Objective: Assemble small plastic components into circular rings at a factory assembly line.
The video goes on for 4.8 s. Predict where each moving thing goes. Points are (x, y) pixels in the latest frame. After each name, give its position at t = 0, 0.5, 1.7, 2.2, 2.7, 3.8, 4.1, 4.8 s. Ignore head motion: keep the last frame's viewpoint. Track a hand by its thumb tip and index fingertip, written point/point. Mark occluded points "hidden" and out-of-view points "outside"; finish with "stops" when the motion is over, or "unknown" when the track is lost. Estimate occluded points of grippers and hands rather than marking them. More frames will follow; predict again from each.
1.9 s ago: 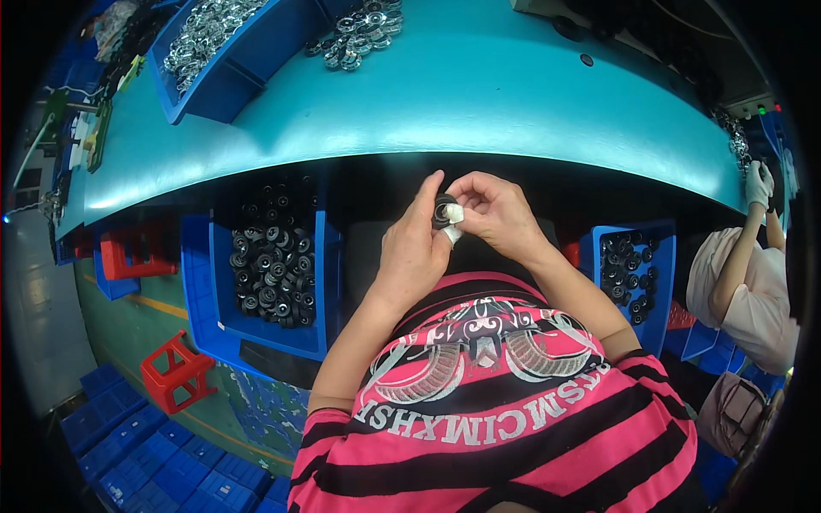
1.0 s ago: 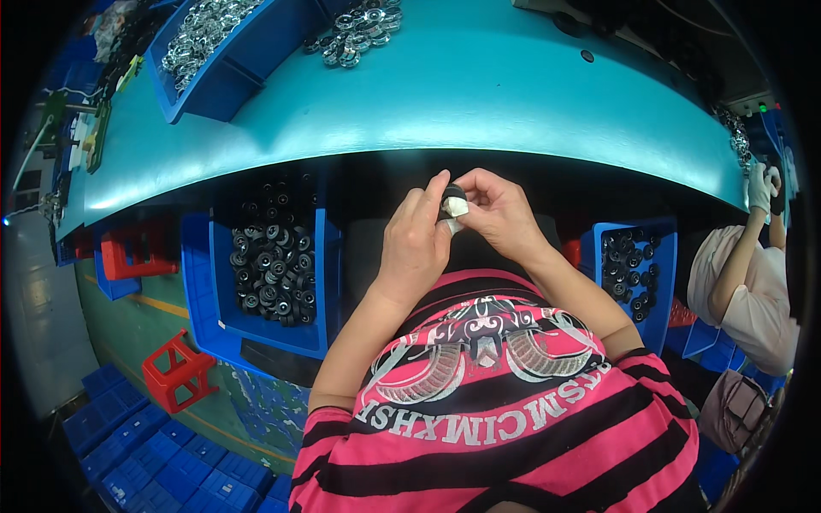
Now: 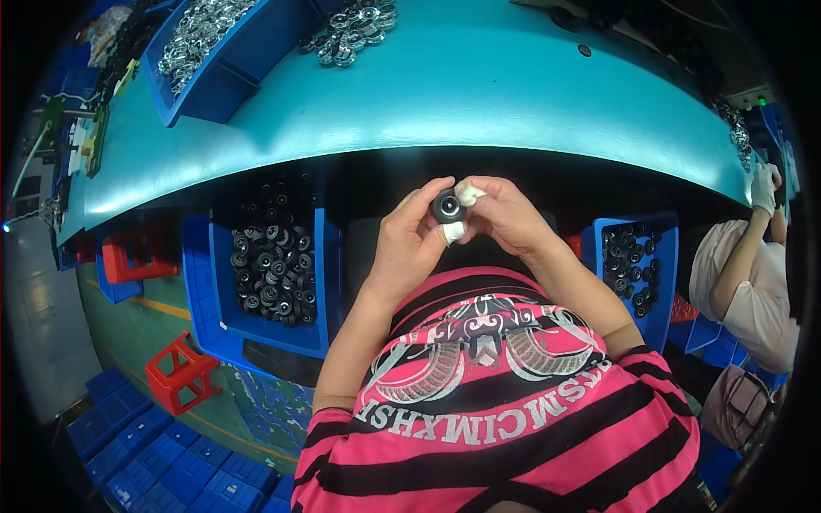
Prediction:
black rubber tire ring: hidden hidden hidden hidden hidden (541, 10) (428, 110) (389, 164)
left hand: (454, 226)/(449, 183) (455, 229)/(444, 188) (371, 102)/(374, 96) (373, 99)/(375, 91) (375, 96)/(376, 90) (395, 100)/(391, 78) (456, 146)/(412, 86) (414, 180)/(384, 140)
right hand: (458, 190)/(448, 202) (461, 189)/(449, 205) outside outside outside (547, 32)/outside (453, 138)/(427, 64) (399, 33)/(382, 7)

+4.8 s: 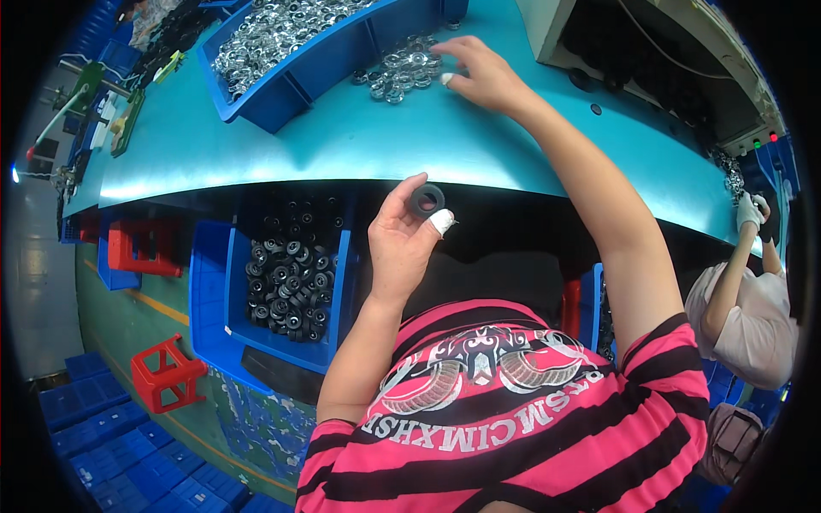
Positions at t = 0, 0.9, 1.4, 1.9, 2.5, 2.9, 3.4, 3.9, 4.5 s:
black rubber tire ring: (427, 200) (430, 214) (420, 215) (420, 217) (429, 215) (444, 219) (440, 216) (446, 220) (440, 223)
chrome plastic wheel hub: hidden (479, 170) (476, 222) (470, 225) (464, 223) (455, 223) (446, 222) stops
left hand: (448, 217)/(425, 177) (447, 232)/(428, 193) (395, 218)/(423, 190) (396, 224)/(415, 198) (401, 220)/(423, 215) (426, 227)/(436, 208) (443, 223)/(442, 201) stops
right hand: (446, 81)/(434, 54) (481, 185)/(473, 159) (479, 240)/(472, 210) (472, 242)/(469, 213) (466, 242)/(464, 209) (459, 237)/(460, 213) (462, 238)/(455, 209) (461, 235)/(455, 213) (462, 236)/(453, 215)

